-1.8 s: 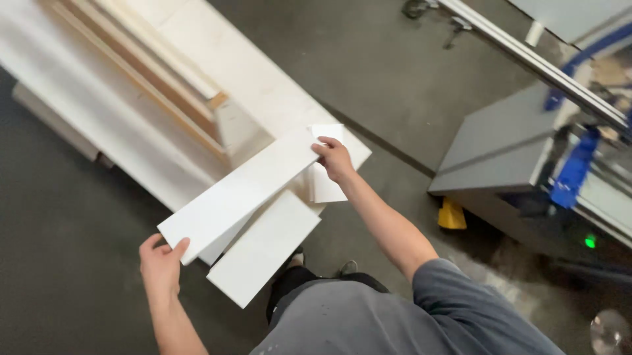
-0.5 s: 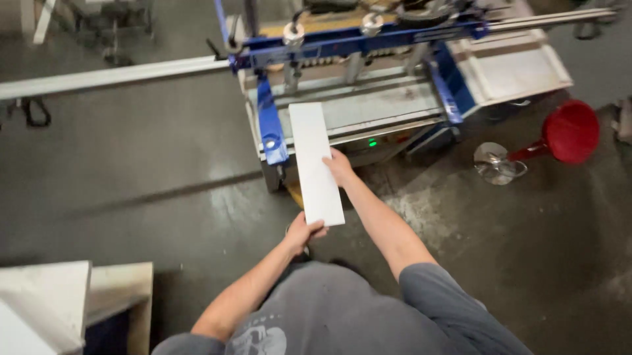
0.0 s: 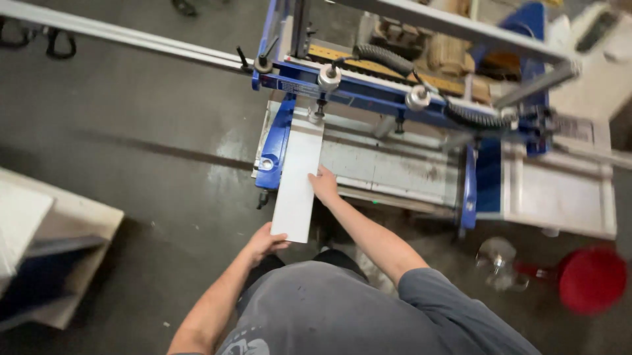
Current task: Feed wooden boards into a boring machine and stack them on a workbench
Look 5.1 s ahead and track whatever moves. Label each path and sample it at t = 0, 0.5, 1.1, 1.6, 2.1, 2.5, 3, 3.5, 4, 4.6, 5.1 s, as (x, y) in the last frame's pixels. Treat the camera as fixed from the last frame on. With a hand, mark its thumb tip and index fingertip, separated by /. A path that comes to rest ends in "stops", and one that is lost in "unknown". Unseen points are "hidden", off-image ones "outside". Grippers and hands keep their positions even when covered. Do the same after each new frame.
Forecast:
long white board: (299, 175) (309, 163) (307, 157) (305, 158) (304, 158) (303, 159) (301, 158) (303, 158) (301, 161) (305, 207) (291, 225)
left hand: (288, 235)/(283, 225) (294, 211)/(289, 214) (295, 203)/(288, 206) (293, 206)/(286, 209) (293, 205)/(286, 208) (291, 207)/(284, 210) (290, 206)/(285, 209) (292, 205)/(287, 208) (296, 201)/(284, 200) (287, 252)/(273, 241) (258, 289)/(258, 277)
right hand: (307, 174)/(315, 165) (318, 162)/(325, 151) (301, 175)/(315, 150) (299, 176)/(313, 151) (298, 176)/(312, 151) (297, 177)/(311, 151) (297, 177)/(310, 151) (298, 176)/(311, 150) (298, 174)/(309, 153) (322, 224)/(305, 215) (302, 239)/(306, 229)

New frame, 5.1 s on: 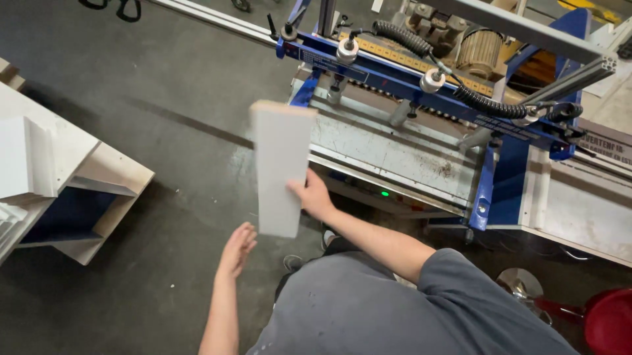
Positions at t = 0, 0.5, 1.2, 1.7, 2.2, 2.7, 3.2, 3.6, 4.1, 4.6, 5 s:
long white board: (281, 170) (312, 171) (315, 125) (314, 117) (309, 116) (305, 116) (304, 115) (303, 115) (304, 116) (311, 117) (322, 121)
left hand: (246, 230)/(249, 223) (290, 223)/(285, 216) (296, 175)/(291, 177) (300, 165)/(294, 169) (299, 164)/(294, 169) (297, 164)/(292, 168) (297, 163)/(292, 168) (297, 163)/(292, 168) (297, 163)/(292, 168) (299, 160)/(293, 166) (302, 166)/(295, 167)
right hand: (290, 184)/(295, 177) (315, 164)/(320, 163) (313, 132)/(333, 124) (309, 133)/(331, 118) (307, 136)/(328, 118) (305, 135)/(327, 118) (304, 136)/(327, 118) (303, 136)/(327, 118) (304, 135)/(327, 118) (307, 135)/(329, 116) (327, 153)/(332, 160)

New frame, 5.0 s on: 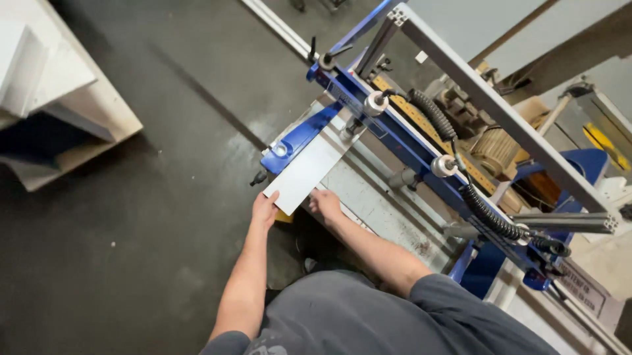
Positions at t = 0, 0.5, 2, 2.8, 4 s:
long white board: (312, 164) (209, 278) outside outside hidden
left hand: (279, 192)/(272, 188) (199, 314)/(188, 309) outside outside outside
right hand: (308, 191)/(311, 200) (229, 278)/(231, 265) outside outside outside

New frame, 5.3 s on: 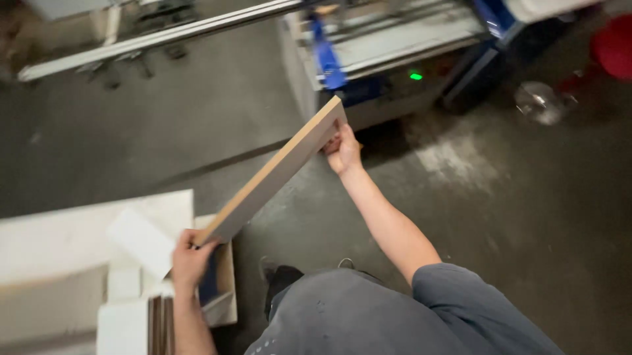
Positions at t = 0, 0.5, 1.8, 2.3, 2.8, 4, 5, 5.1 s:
long white board: (272, 173) (376, 110) (368, 75) (362, 59) (355, 45) (350, 45) stops
left hand: (217, 244)/(205, 244) (376, 78)/(364, 58) (374, 89)/(372, 111) (368, 72)/(358, 92) (370, 85)/(367, 75) (367, 84)/(356, 65) stops
right hand: (335, 122)/(335, 122) (382, 91)/(391, 86) (368, 43)/(367, 38) (373, 39)/(371, 36) (359, 32)/(360, 24) (354, 41)/(350, 31) stops

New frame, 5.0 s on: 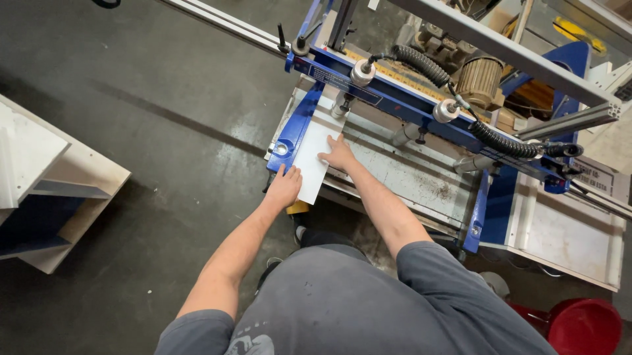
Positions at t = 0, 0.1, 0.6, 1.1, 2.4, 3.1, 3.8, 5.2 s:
long white board: (316, 146) (316, 145) (318, 147) (313, 148) (286, 201) (312, 178) (320, 150) (320, 147)
left hand: (297, 200)/(300, 175) (297, 201)/(300, 175) (299, 201)/(302, 175) (293, 192)/(280, 188) (255, 255)/(251, 242) (290, 217)/(286, 219) (302, 200)/(286, 189) (296, 203)/(302, 167)
right hand: (316, 156)/(328, 137) (315, 156)/(328, 137) (318, 157)/(330, 137) (325, 161)/(329, 150) (291, 231)/(295, 213) (318, 183)/(331, 174) (322, 151)/(337, 140) (315, 162)/(331, 139)

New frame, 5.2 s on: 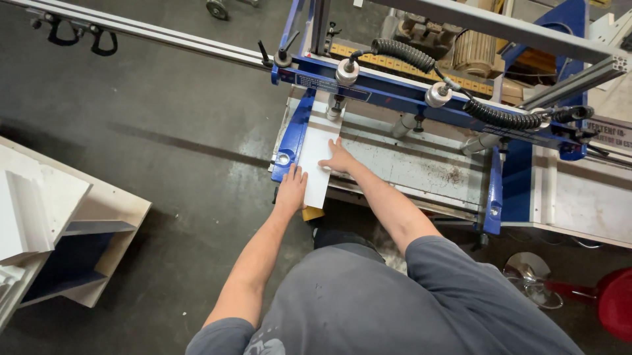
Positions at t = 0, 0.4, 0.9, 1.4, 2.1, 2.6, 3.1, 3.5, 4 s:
long white board: (320, 151) (320, 151) (319, 150) (319, 151) (321, 147) (327, 157) (301, 271) outside outside
left hand: (305, 209)/(305, 173) (304, 209)/(305, 173) (304, 209)/(305, 173) (304, 208)/(305, 172) (308, 203)/(307, 175) (318, 192)/(310, 196) (314, 337)/(292, 339) outside outside
right hand: (317, 166)/(330, 141) (316, 166)/(329, 141) (317, 166)/(330, 140) (317, 165)/(330, 140) (324, 163)/(336, 137) (337, 170)/(342, 166) (315, 287)/(306, 277) outside outside

